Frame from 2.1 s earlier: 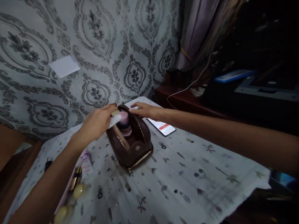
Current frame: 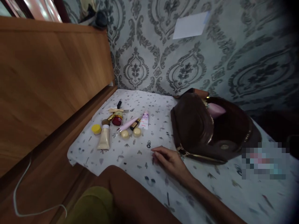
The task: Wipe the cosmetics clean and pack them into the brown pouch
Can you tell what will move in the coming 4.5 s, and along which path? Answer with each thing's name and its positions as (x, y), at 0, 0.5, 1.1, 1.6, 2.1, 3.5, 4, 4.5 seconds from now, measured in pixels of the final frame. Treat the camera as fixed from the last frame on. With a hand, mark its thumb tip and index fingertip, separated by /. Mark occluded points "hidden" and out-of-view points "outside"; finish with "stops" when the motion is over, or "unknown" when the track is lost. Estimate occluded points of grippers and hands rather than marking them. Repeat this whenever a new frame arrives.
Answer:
white wipe: hidden hidden hidden hidden (141, 132) (154, 127) (153, 125) (158, 132)
large pink tube with silver cap: (128, 124) (128, 124) (130, 122) (132, 120) (144, 125) (157, 145) (159, 138) (161, 142)
right hand: (155, 152)/(151, 152) (135, 148)/(133, 149) (138, 141)/(135, 141) (139, 142)/(136, 142) (152, 139)/(144, 128) (169, 160)/(154, 146) (173, 143)/(162, 142) (164, 137)/(159, 141)

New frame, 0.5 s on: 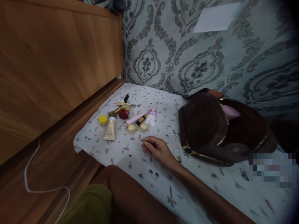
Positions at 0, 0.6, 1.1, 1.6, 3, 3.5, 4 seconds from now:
white wipe: hidden hidden hidden (150, 127) (164, 124) (164, 122) (168, 129)
large pink tube with silver cap: (135, 119) (137, 117) (140, 115) (154, 120) (166, 141) (168, 134) (170, 139)
right hand: (143, 142)/(140, 143) (146, 135)/(142, 136) (148, 137)/(144, 137) (163, 135)/(154, 123) (182, 156)/(163, 142) (185, 141)/(171, 138) (174, 134)/(168, 138)

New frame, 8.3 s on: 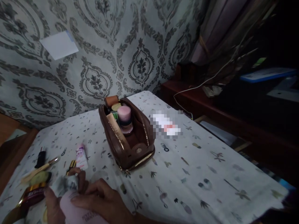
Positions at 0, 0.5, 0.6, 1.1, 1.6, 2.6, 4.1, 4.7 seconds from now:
white wipe: (64, 185) (75, 181) (75, 181) (77, 186) (79, 182) (80, 183) (81, 184) (80, 188)
large pink tube with silver cap: (80, 212) (87, 198) (87, 197) (145, 117) (124, 121) (123, 127) (134, 120) (133, 121)
left hand: (54, 186)/(72, 176) (75, 177)/(78, 172) unknown
right hand: (80, 209)/(78, 197) (81, 215)/(78, 184) (84, 213)/(79, 182) (140, 123)/(131, 116) (127, 121)/(125, 119) (124, 116)/(121, 120) (135, 115)/(139, 114) (131, 110)/(130, 109)

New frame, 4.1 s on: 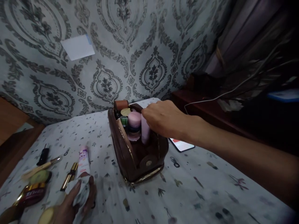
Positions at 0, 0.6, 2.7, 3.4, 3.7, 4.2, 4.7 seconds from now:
white wipe: (81, 192) (81, 196) hidden (85, 195) (89, 201) stops
large pink tube with silver cap: (145, 129) (144, 129) (142, 130) (141, 124) (145, 132) (142, 131) (139, 129)
right hand: (148, 124)/(151, 123) (144, 117)/(142, 116) (142, 128)/(142, 119) (146, 122)/(143, 112) (148, 129)/(142, 119) (143, 130)/(141, 122) (144, 129)/(137, 123)

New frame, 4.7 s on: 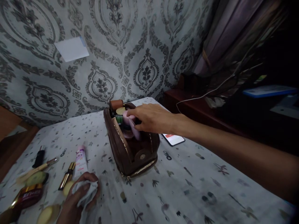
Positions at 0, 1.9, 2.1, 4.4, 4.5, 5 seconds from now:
white wipe: (87, 193) (86, 160) (113, 119) hidden (114, 129) (120, 121)
large pink tube with silver cap: (133, 126) (136, 130) (136, 128) (128, 128) (125, 127) (127, 124)
beige cosmetic tube: (120, 133) (120, 133) (120, 133) (126, 136) (128, 137) (130, 135)
left hand: (92, 181)/(94, 184) (90, 150)/(86, 155) (123, 119)/(121, 117) (123, 123)/(126, 130) (121, 125)/(129, 129) (127, 120)/(127, 126)
right hand: (137, 125)/(131, 121) (136, 131)/(135, 130) (138, 129)/(136, 130) (128, 124)/(128, 129) (124, 121)/(123, 124) (127, 120)/(128, 122)

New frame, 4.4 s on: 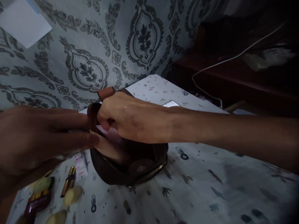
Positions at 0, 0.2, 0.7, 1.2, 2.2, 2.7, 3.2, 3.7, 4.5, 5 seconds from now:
white wipe: hidden (74, 149) (94, 127) (97, 131) hidden (91, 133) (92, 132) (98, 128) (84, 124) (95, 124)
large pink tube with silver cap: (111, 134) (109, 131) (111, 125) (114, 120) (129, 133) (120, 130) hidden hidden hidden hidden
beige cosmetic tube: (108, 148) (113, 148) (119, 141) (121, 139) hidden (117, 138) stops
left hand: (85, 139)/(103, 142) (87, 139)/(110, 138) (104, 124)/(111, 130) (105, 125)/(112, 128) unknown
right hand: (111, 127)/(113, 135) (105, 122)/(104, 127) (112, 119)/(113, 123) (117, 113)/(100, 113) (132, 122)/(124, 118) (115, 120)/(112, 120) (105, 121)/(100, 121) (111, 120)/(98, 103) (107, 124)/(104, 115) (110, 124)/(112, 122)

